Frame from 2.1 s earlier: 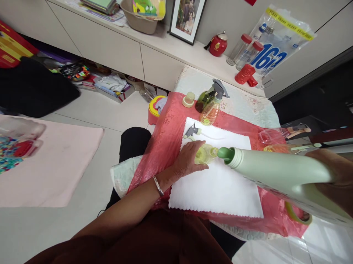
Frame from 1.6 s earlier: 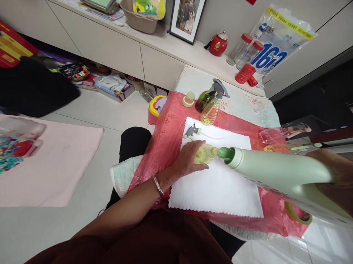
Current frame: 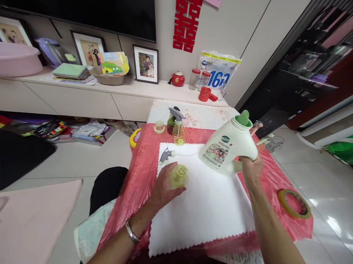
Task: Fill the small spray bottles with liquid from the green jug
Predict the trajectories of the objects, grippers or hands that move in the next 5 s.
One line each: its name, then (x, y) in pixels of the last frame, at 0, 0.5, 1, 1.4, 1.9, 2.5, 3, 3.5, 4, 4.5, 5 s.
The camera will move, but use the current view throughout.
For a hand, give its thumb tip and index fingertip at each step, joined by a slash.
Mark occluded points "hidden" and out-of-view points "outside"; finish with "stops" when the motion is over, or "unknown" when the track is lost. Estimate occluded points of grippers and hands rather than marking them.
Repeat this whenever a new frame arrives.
small yellow spray bottle: (178, 177) (182, 180) (184, 184) (183, 181) (183, 181) (184, 180) (181, 180) (182, 183) (181, 186) stops
grey and green trigger spray head: (166, 155) (166, 155) (165, 155) (214, 122) (228, 159) (207, 171) (204, 172) (195, 179) (190, 180) stops
left hand: (186, 187)/(176, 164) (189, 194)/(180, 166) (191, 203)/(185, 170) (191, 199)/(183, 167) (191, 199)/(183, 166) (191, 201)/(182, 165) (196, 182)/(191, 158) (191, 179)/(193, 169) (185, 178)/(185, 171) (184, 177)/(186, 171) (182, 177)/(186, 172)
right hand: (242, 153)/(242, 152) (203, 163)/(200, 161) (172, 153)/(177, 151) (203, 141)/(207, 140) (202, 164)/(204, 161) (189, 174)/(191, 170) (189, 174)/(191, 174) (193, 182)/(189, 177) (194, 179)/(185, 176) (195, 179)/(186, 176) (190, 179)/(185, 176)

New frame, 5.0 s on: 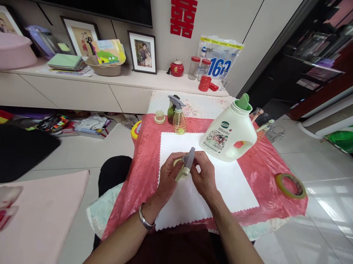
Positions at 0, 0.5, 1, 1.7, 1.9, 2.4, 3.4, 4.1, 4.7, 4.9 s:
left hand: (182, 160)/(186, 156) (185, 162)/(186, 157) (185, 160)/(184, 158) (183, 159)/(184, 155) (184, 158)/(185, 156) (183, 159)/(183, 157) (191, 165)/(186, 156) (190, 163)/(185, 156) (183, 160)/(187, 153) (181, 159)/(183, 154)
right hand: (190, 163)/(186, 159) (186, 162)/(185, 158) (183, 163)/(188, 162) (183, 162)/(189, 162) (183, 162)/(191, 167) (182, 164)/(186, 158) (184, 161)/(191, 166) (188, 165)/(189, 162) (185, 164)/(187, 160) (184, 163)/(189, 162)

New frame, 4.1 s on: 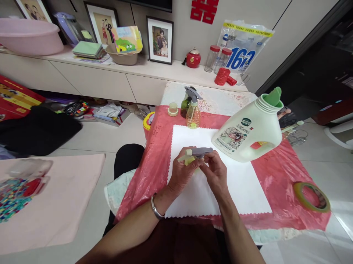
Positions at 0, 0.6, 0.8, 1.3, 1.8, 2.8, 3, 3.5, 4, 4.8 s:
left hand: (204, 158)/(199, 151) (197, 155)/(200, 148) (195, 153)/(196, 148) (196, 154)/(198, 150) (194, 152)/(197, 149) (194, 154)/(194, 150) (195, 155)/(196, 151) (197, 153)/(197, 151) (195, 155)/(197, 150) (193, 153)/(195, 151)
right hand: (201, 160)/(202, 158) (198, 158)/(200, 155) (197, 158)/(201, 157) (196, 160)/(200, 157) (198, 158)/(202, 161) (195, 159)/(202, 162) (194, 159)/(204, 162) (200, 160)/(198, 157) (195, 159)/(204, 163) (194, 158)/(205, 163)

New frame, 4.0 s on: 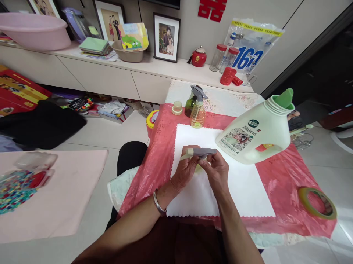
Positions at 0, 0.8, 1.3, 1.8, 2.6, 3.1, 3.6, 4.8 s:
small yellow spray bottle: (197, 167) (197, 167) (197, 168) (204, 161) hidden hidden (289, 161) (289, 161)
grey and green trigger spray head: (200, 153) (200, 151) (200, 153) (226, 152) hidden hidden (318, 157) (318, 157)
left hand: (200, 155)/(201, 150) (198, 152)/(199, 151) (197, 153)/(199, 150) (189, 153)/(191, 149) (192, 154)/(192, 151) (192, 155)/(193, 153) (192, 156)/(193, 154) unknown
right hand: (199, 159)/(207, 163) (198, 158)/(209, 163) (198, 157)/(206, 163) (218, 157)/(220, 154) unknown

